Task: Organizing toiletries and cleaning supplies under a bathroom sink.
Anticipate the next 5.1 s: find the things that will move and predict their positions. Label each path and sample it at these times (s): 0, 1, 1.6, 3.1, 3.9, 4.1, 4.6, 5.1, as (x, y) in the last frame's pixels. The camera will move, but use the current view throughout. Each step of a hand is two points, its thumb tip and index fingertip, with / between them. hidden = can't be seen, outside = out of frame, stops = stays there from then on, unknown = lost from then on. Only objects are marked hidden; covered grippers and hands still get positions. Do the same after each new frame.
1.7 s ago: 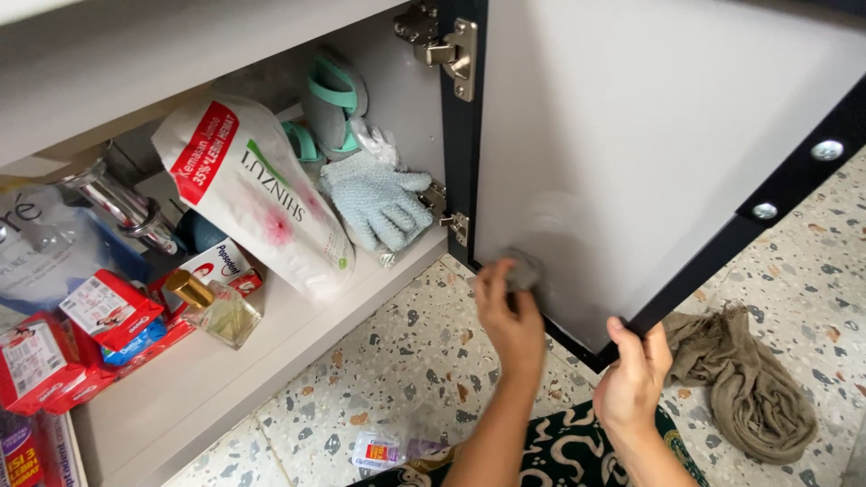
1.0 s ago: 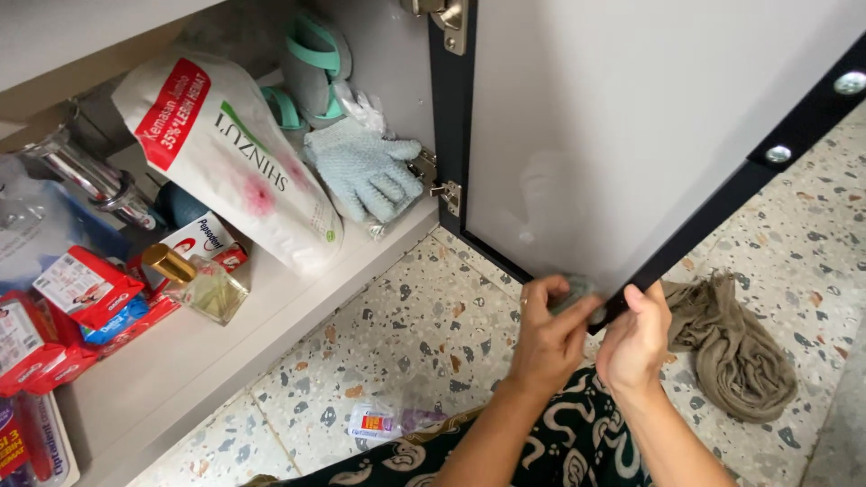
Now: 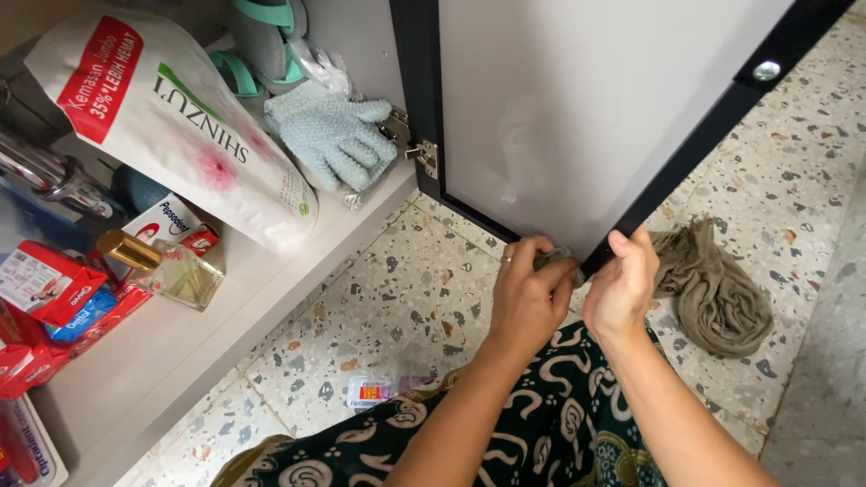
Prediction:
small gray and green cleaning cloth: (555, 262) (459, 239) (462, 238) (460, 245) (505, 265) (534, 284) (568, 304) (561, 306)
left hand: (567, 277)/(573, 261) (419, 229)/(432, 216) (434, 206)/(440, 206) (445, 228)/(451, 222) (495, 231)/(489, 238) (528, 249)/(519, 254) (563, 266)/(563, 270) (570, 272)/(567, 280)
right hand: (621, 237)/(610, 202) (618, 235)/(614, 195) (613, 242)/(610, 207) (612, 242)/(613, 216) (609, 244)/(611, 219) (612, 241)/(614, 215) (612, 238)/(613, 214) (608, 236)/(606, 219)

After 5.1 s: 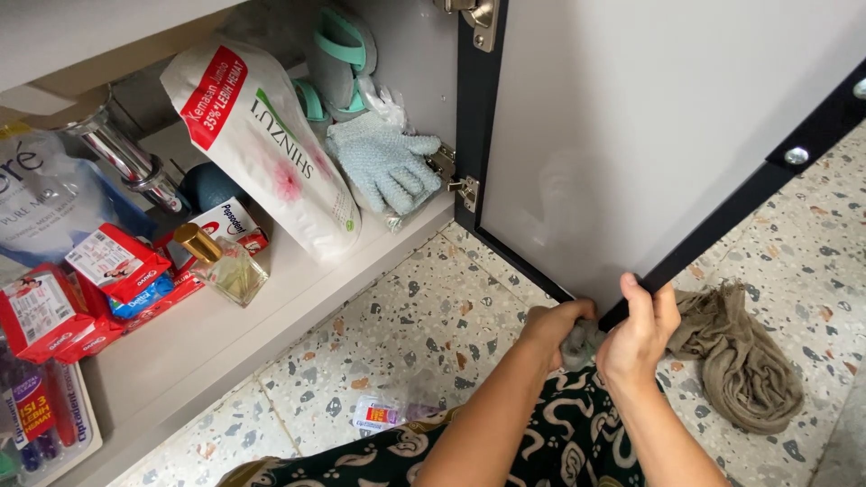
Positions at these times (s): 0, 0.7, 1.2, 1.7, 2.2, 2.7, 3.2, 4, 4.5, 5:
small gray and green cleaning cloth: (580, 344) (587, 318) (514, 287) (510, 267) (478, 247) (479, 288) (459, 77) (349, 295) (381, 28) (416, 63)
left hand: (593, 311)/(588, 318) (586, 329)/(582, 317) (496, 275)/(492, 260) (483, 252)/(491, 251) (457, 232)/(456, 223) (451, 266)/(458, 243) (343, 296)/(376, 251) (263, 428)/(255, 418) (279, 334)/(267, 326) (275, 324)/(248, 316)
right hand: (631, 280)/(632, 264) (636, 281)/(644, 254) (636, 278)/(643, 252) (633, 278)/(638, 253) (629, 287)/(640, 260) (488, 335)/(477, 277) (477, 159)/(439, 115) (370, 302)/(320, 272) (391, 90)/(386, 53) (397, 104)/(399, 73)

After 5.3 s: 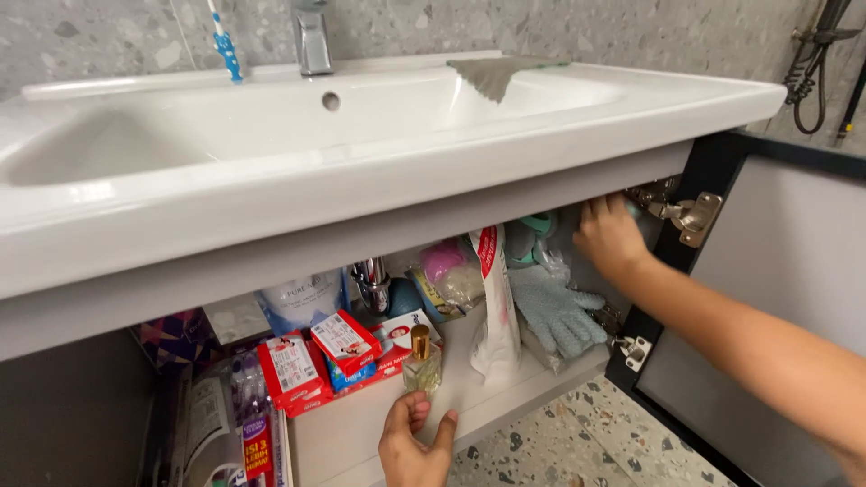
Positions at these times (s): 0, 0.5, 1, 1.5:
small gray and green cleaning cloth: (622, 210) (616, 207) (602, 237) (579, 314)
left hand: (449, 412)/(421, 394) (455, 409)/(424, 391) (463, 413)/(434, 397) (463, 413)/(443, 397)
right hand: (600, 250)/(597, 243) (595, 240)/(594, 237) (614, 273)/(611, 268) (600, 315)/(567, 290)

